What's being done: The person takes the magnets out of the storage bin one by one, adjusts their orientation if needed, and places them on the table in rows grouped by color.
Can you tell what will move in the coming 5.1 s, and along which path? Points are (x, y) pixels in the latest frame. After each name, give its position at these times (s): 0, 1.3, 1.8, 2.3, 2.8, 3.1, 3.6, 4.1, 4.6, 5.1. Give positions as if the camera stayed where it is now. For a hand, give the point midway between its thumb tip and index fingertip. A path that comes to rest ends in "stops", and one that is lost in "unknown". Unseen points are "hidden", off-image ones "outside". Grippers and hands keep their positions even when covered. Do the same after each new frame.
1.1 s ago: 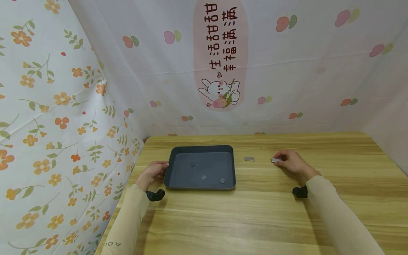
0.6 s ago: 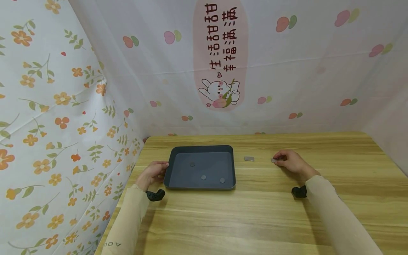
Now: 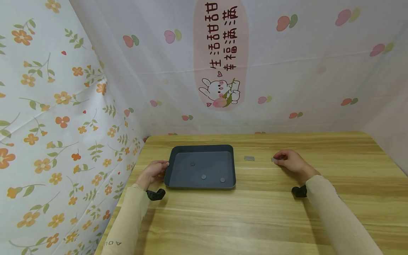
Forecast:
right hand: (276, 160) (272, 145) (246, 138) (224, 149) (209, 164) (206, 171) (205, 176) stops

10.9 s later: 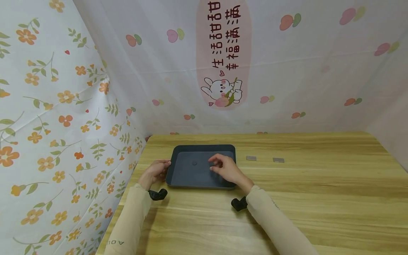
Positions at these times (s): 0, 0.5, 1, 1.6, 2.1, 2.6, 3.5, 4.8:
round gray magnet: (211, 164) (216, 161) (223, 159) (231, 157) (238, 158) (243, 158) (246, 162) (246, 166)
right hand: (211, 166) (217, 163) (223, 161) (230, 159) (238, 158) (242, 159) (246, 164) (247, 167)

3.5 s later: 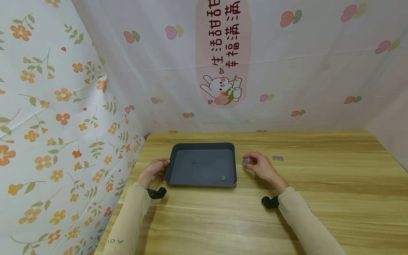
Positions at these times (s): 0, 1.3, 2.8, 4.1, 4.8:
right hand: (246, 162) (246, 166) (247, 165) (244, 156) (229, 162)

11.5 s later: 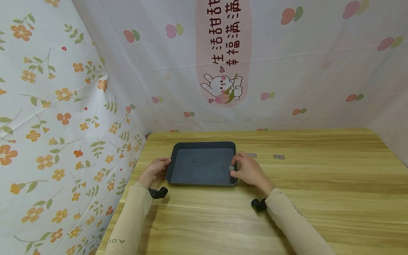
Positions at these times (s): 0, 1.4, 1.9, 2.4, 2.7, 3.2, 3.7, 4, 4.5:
round gray magnet: (231, 168) (250, 162) (254, 162) (257, 163) stops
right hand: (233, 170) (251, 164) (257, 164) stops

